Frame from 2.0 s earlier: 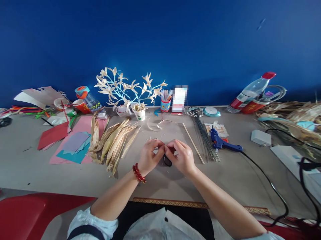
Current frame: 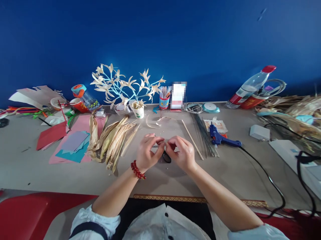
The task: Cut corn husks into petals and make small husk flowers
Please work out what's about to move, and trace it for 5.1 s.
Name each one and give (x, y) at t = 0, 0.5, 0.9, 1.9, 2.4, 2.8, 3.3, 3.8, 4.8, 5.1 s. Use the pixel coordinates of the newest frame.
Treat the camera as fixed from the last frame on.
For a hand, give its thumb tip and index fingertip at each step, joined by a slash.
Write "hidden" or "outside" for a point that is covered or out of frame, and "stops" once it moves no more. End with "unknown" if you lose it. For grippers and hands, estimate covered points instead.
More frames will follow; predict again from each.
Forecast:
left hand: (162, 144)/(164, 142) (163, 143)/(165, 144) (162, 144)/(163, 148) (162, 144)/(163, 148) (161, 142)/(162, 146) (162, 143)/(163, 146) (161, 143)/(162, 147) (161, 143)/(161, 147) (162, 143)/(164, 144) (158, 142)/(160, 146)

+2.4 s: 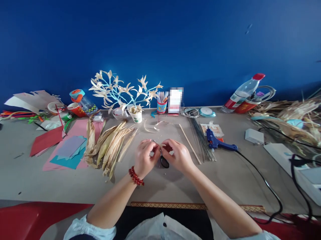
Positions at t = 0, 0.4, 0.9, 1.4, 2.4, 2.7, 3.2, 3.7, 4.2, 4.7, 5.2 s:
right hand: (164, 149)/(163, 148) (163, 149)/(164, 152) (167, 149)/(166, 149) (167, 147)/(167, 148) (167, 149)/(166, 151) (171, 147)/(169, 148) (169, 147)/(168, 148) (164, 150)/(163, 150) (171, 145)/(169, 145) (169, 146)/(168, 147) (169, 147)/(168, 147)

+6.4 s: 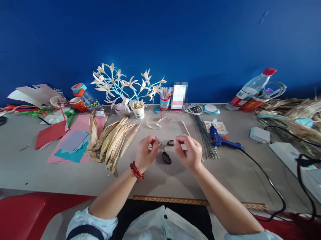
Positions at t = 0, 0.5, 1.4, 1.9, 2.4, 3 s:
small corn husk petal: (160, 143) (158, 141) (162, 143) (163, 145) (163, 146) (164, 149)
left hand: (158, 142)/(160, 146) (157, 140)/(159, 145) (160, 144)/(163, 148) (160, 144)/(162, 149) (160, 144)/(161, 151) (163, 148)/(161, 149)
right hand: (174, 143)/(173, 144) (173, 142)/(173, 144) (175, 142)/(174, 143) (175, 141)/(173, 141) (167, 150)/(164, 150) (167, 148)/(167, 149)

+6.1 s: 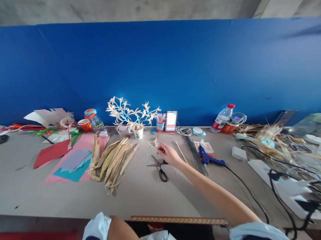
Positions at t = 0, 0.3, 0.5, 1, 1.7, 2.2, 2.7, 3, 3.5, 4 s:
black-handled scissors: (160, 167) (160, 167) (160, 167) (160, 167) (164, 163) (163, 154) (155, 158) (156, 158) (157, 159) (154, 160)
long thin corn husk strip: (153, 146) (159, 151) (156, 154) (151, 155) (148, 154) (141, 150) (143, 152) (144, 152) (143, 152) (140, 154)
right hand: (158, 150)/(157, 152) (164, 155)/(165, 158) (161, 158)/(162, 160) (161, 161)/(159, 162) (169, 170)/(170, 167) (165, 161)/(164, 161) (158, 168)/(159, 169) (157, 167)/(160, 170) (158, 168)/(163, 170) (155, 167)/(158, 171)

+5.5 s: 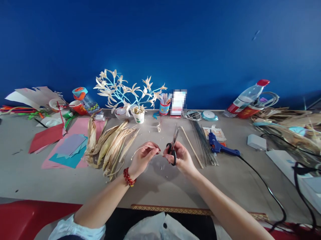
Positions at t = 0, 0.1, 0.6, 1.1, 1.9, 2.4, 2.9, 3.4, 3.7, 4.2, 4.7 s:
black-handled scissors: (173, 147) (173, 147) (162, 150) (157, 155) (170, 147) (168, 147) (160, 156) (160, 157) (160, 156) (161, 156) (170, 147)
long thin corn husk strip: (150, 149) (150, 149) (144, 144) (140, 144) (156, 153) (155, 149) (151, 144) (151, 144) (150, 143) (152, 142) (161, 149)
left hand: (158, 149)/(158, 153) (158, 149)/(158, 153) (150, 143)/(152, 145) (147, 142)/(149, 144) (159, 151)/(158, 156) (158, 149)/(157, 154) (154, 147)/(152, 151) (153, 146)/(152, 150) (153, 146)/(152, 150) (152, 146)/(151, 151) (161, 155)/(158, 156)
right hand: (164, 156)/(170, 151) (164, 156)/(170, 151) (161, 154)/(164, 158) (157, 161)/(159, 163) (161, 155)/(166, 151) (161, 155)/(166, 154) (157, 164)/(165, 162) (156, 165)/(165, 163) (157, 164)/(166, 163) (158, 163)/(168, 163) (162, 157)/(166, 152)

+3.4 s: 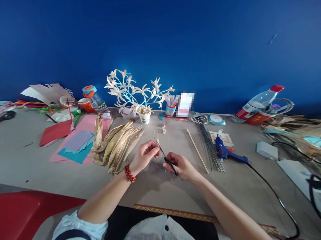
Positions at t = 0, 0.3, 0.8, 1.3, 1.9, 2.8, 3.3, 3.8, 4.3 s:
black-handled scissors: (166, 159) (166, 158) (167, 158) (177, 149) (175, 149) (165, 157) (166, 158) (168, 159) (171, 157)
long thin corn husk strip: (157, 145) (157, 144) (158, 143) (167, 151) (166, 146) (155, 146) stops
left hand: (160, 147)/(158, 151) (159, 147)/(158, 151) (158, 147)/(157, 152) (167, 157)/(164, 157) (166, 157)/(166, 147) (157, 146)/(158, 149) stops
right hand: (162, 166)/(170, 165) (162, 166)/(171, 165) (164, 165)/(173, 165) (168, 159)/(172, 154) (169, 158)/(174, 153) (163, 166)/(169, 164) (164, 165)/(171, 165) (166, 168)/(176, 165) (166, 165)/(179, 163)

